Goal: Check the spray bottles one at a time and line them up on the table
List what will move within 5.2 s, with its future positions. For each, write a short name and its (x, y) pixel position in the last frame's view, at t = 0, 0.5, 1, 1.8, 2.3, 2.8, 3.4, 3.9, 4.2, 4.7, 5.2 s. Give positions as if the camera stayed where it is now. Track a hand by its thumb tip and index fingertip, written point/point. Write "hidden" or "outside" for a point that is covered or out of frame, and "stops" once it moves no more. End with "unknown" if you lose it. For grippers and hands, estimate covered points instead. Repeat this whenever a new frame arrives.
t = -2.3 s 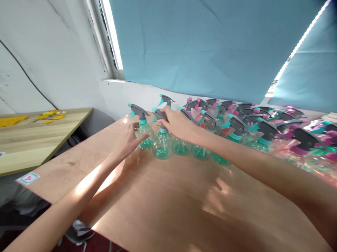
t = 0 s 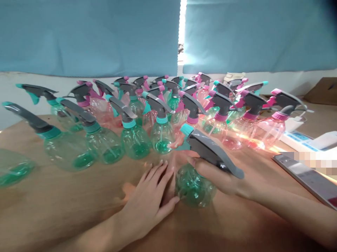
green spray bottle with grey and teal trigger: hidden (201, 176) (200, 177) (199, 178) (199, 180) (200, 179) (201, 181) (203, 186) (204, 189) (201, 187) (200, 186)
left hand: (175, 197)/(174, 170) (177, 198)/(175, 170) (176, 198)/(175, 170) (177, 196)/(178, 169) (177, 196)/(177, 171) (177, 195)/(177, 170) (175, 193)/(177, 171) (173, 193)/(174, 171) (168, 194)/(169, 173) stops

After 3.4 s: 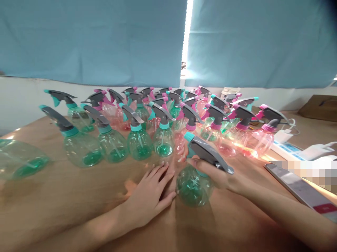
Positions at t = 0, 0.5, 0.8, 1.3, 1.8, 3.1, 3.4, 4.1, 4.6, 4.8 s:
left hand: (173, 192)/(175, 173) (171, 192)/(173, 173) (166, 192)/(168, 175) stops

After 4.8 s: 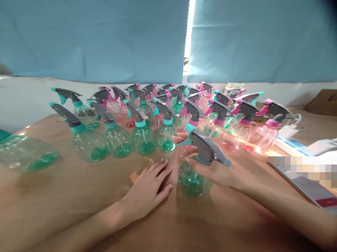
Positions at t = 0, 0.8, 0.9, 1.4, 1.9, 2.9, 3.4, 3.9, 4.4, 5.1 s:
right hand: (189, 160)/(185, 156) (194, 163)/(186, 157) (195, 162)/(186, 156) (194, 163)/(193, 168) (192, 163)/(176, 146) (190, 162)/(176, 145) (190, 162)/(176, 147) (194, 163)/(185, 160) (197, 163)/(194, 165) (183, 157)/(183, 143)

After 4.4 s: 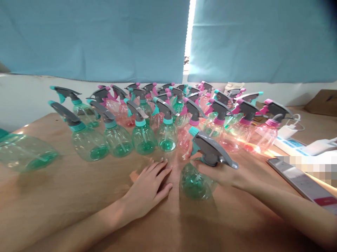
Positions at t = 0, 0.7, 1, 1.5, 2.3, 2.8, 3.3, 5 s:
green spray bottle with grey and teal trigger: (199, 174) (194, 173) (188, 173) (134, 192) (57, 160) (60, 154) (59, 147) (59, 147)
green spray bottle with grey and teal trigger: (87, 139) (87, 139) (87, 139) (87, 139) (87, 139) (87, 139) (87, 139) (115, 185)
left hand: (171, 184)/(173, 168) (170, 187)/(174, 168) (175, 197)/(176, 166) (137, 216)/(125, 174) (36, 209)/(29, 184) (42, 209)/(40, 187) (45, 202)/(53, 185) (95, 201)/(89, 178)
right hand: (197, 163)/(195, 164) (184, 157)/(183, 142) (176, 159)/(181, 144) (112, 203)/(120, 172) (31, 170)/(53, 145) (40, 158)/(51, 133) (27, 150)/(43, 145) (97, 155)/(108, 143)

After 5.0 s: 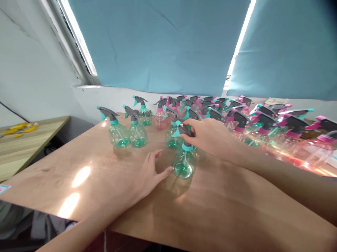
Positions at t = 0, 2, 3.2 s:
green spray bottle with grey and teal trigger: (185, 158) (235, 161) (237, 161)
left hand: (171, 166)/(162, 152) (218, 178)/(217, 164) (216, 178)/(216, 163)
right hand: (185, 134)/(185, 130) (238, 146)/(231, 139) (234, 142)/(237, 141)

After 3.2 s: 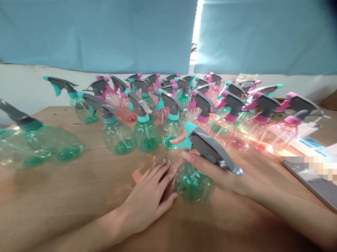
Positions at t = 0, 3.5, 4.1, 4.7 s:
right hand: (184, 155)/(188, 153) (189, 155)/(190, 163) (186, 157)/(172, 145) (185, 164)/(175, 154)

